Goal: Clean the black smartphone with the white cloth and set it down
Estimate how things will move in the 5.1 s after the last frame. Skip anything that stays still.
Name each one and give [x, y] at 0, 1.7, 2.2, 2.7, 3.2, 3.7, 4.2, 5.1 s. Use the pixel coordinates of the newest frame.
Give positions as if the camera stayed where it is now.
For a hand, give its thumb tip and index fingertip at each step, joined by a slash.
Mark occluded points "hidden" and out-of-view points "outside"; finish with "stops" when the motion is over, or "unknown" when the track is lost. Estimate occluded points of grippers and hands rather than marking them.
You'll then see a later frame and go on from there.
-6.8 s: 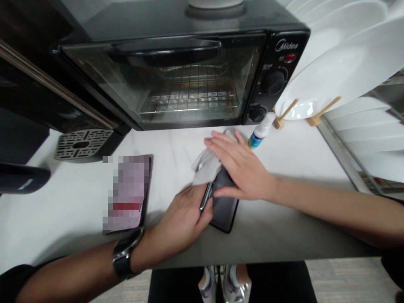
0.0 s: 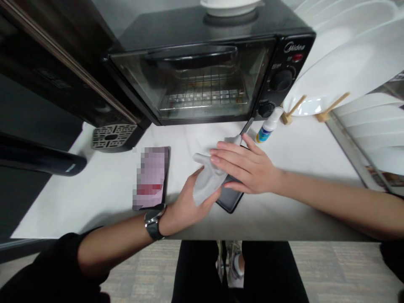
black smartphone: [236, 145] [239, 178] hidden hidden hidden [251, 172] [265, 178] [263, 192]
white cloth: [210, 175] [242, 188] [241, 195] [229, 192] [218, 192] [244, 177] [279, 180] [285, 178]
left hand: [220, 182]/[223, 185] [260, 175]/[250, 159] [260, 176]/[249, 160] [256, 175]/[246, 160] [261, 175]/[253, 160] [268, 187]/[263, 170] [255, 191]/[252, 162] [255, 205]/[250, 165]
right hand: [225, 187]/[212, 156] [253, 184]/[232, 164] [245, 206]/[234, 170] [236, 205]/[220, 184] [231, 187]/[234, 184] [237, 170]/[244, 149] [257, 198]/[253, 174] [260, 197]/[262, 169]

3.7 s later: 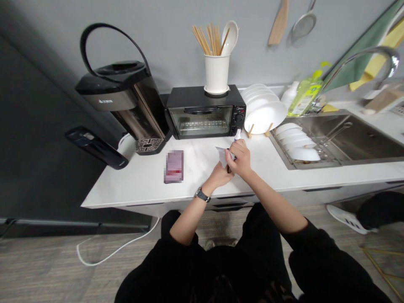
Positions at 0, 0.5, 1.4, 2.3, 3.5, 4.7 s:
black smartphone: [230, 160] [237, 163] [236, 170] [237, 168] [240, 167] [232, 169]
white cloth: [224, 156] [241, 160] [246, 161] [249, 163] [234, 168] [239, 162]
left hand: [238, 166]/[236, 159] [233, 171]/[230, 154] [234, 178]/[229, 156] [234, 178]/[227, 153] [228, 173]/[224, 152] [231, 176]/[223, 150]
right hand: [221, 153]/[223, 143] [232, 169]/[230, 159] [235, 171]/[236, 159] [235, 175]/[241, 161] [216, 183]/[225, 165] [231, 173]/[234, 160]

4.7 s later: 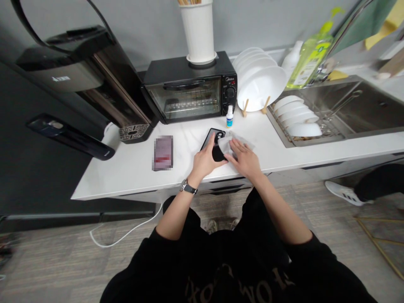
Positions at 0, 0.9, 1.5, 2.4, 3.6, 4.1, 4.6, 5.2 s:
black smartphone: [224, 151] [222, 152] [224, 150] [223, 150] [233, 146] [224, 150] [223, 150] [230, 146]
white cloth: [231, 144] [231, 144] [237, 143] [236, 141] [226, 150] [236, 141] [235, 142] [221, 153]
right hand: [222, 156]/[226, 142] [221, 157]/[224, 143] [219, 157]/[226, 142] [219, 153]/[227, 140] [221, 160]/[219, 149] [222, 154]/[226, 141] [217, 155]/[225, 139] [205, 169]/[208, 153]

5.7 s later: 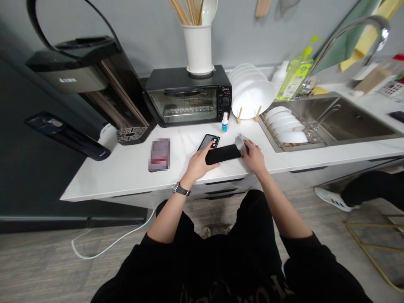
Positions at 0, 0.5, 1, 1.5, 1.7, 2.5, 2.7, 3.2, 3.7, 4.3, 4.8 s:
black smartphone: [223, 154] [222, 159] [204, 158] [208, 157] [210, 156] [213, 158] [213, 158] [215, 157] [212, 158] [217, 155] [219, 154]
white cloth: [242, 142] [247, 145] [247, 145] [247, 145] [247, 145] [247, 145] [247, 145] [238, 144] [224, 145] [206, 162] [209, 161]
dark phone case: [209, 143] [209, 143] [208, 148] [210, 161] hidden hidden hidden hidden hidden hidden hidden
left hand: [218, 163]/[213, 141] [216, 170]/[206, 155] [203, 167]/[197, 155] [210, 169]/[205, 156] [209, 168]/[204, 151] [202, 164]/[203, 153] [202, 163]/[204, 153] [211, 172]/[203, 151] [210, 170]/[199, 146] stops
right hand: [237, 147]/[241, 140] [226, 164]/[225, 158] [210, 139]/[211, 133] [217, 149]/[218, 144] [217, 150]/[216, 146] [220, 147]/[221, 142] [223, 147]/[225, 142] [237, 147]/[234, 143] [212, 162]/[214, 147] [198, 178]/[199, 161] [202, 173]/[202, 161]

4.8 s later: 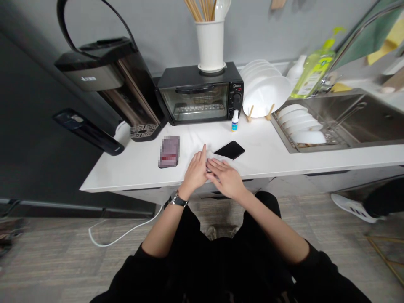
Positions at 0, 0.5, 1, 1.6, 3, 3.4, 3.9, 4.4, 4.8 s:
black smartphone: [228, 152] [228, 151] [219, 148] [216, 141] stops
white cloth: [218, 159] [221, 158] [237, 150] [229, 159] [224, 165] stops
left hand: [215, 168]/[206, 144] [217, 169]/[210, 150] [221, 161]/[218, 150] [223, 155]/[223, 160] [216, 175]/[216, 178] [215, 161]/[212, 160] [212, 162]/[211, 163] [212, 162]/[211, 160] [210, 159]/[209, 160]
right hand: [210, 172]/[210, 159] [225, 167]/[218, 159] [236, 156]/[238, 151] [230, 158]/[231, 152] [231, 173]/[230, 175] [231, 157]/[232, 152] [233, 157]/[234, 153] [233, 155]/[234, 150] [231, 153]/[233, 148]

